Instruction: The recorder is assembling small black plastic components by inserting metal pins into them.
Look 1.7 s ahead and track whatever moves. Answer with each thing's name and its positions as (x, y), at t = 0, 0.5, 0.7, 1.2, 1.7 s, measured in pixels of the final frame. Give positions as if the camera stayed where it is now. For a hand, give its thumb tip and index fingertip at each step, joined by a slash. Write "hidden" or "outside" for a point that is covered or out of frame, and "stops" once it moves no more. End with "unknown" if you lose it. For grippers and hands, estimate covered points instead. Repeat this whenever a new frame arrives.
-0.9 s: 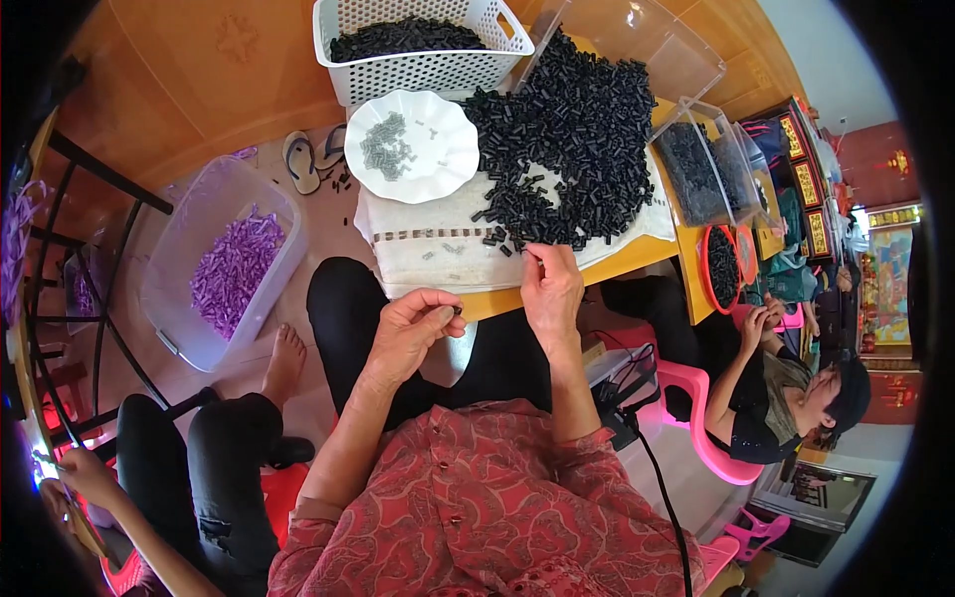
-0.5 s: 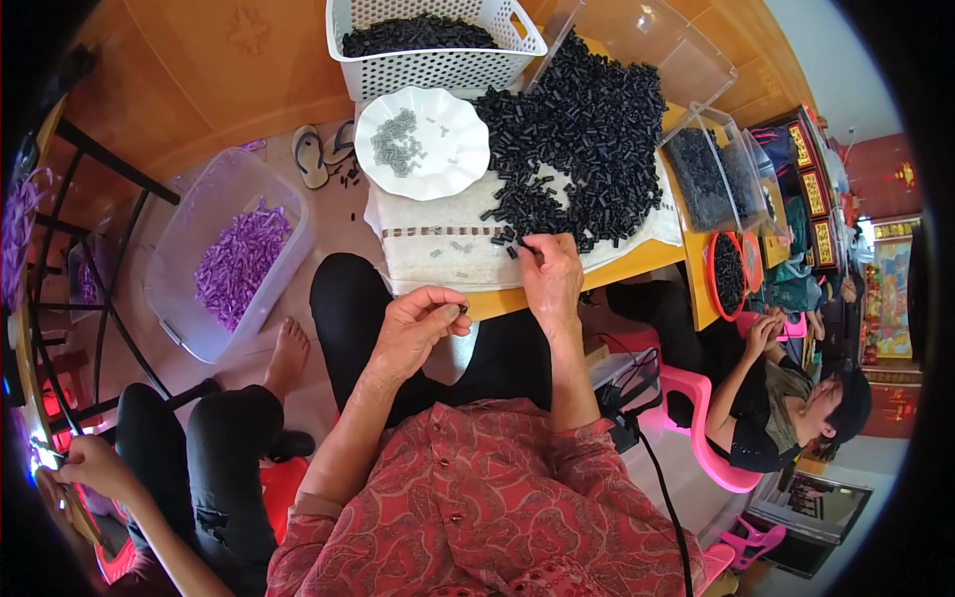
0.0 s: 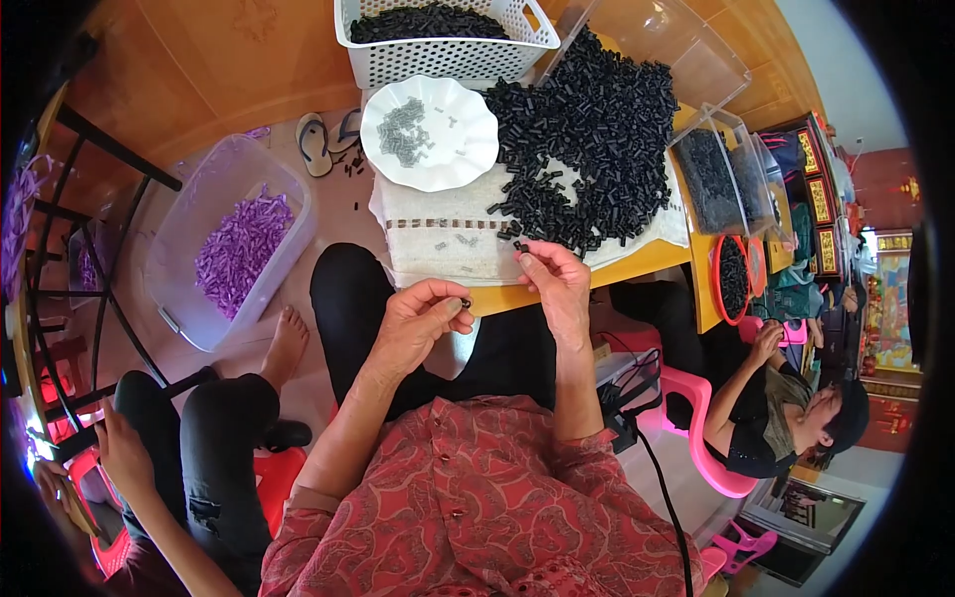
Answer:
right hand: (524, 260)/(525, 246) (539, 241)/(538, 233) (537, 237)/(539, 230) (524, 236)/(530, 227) (529, 248)/(530, 238)

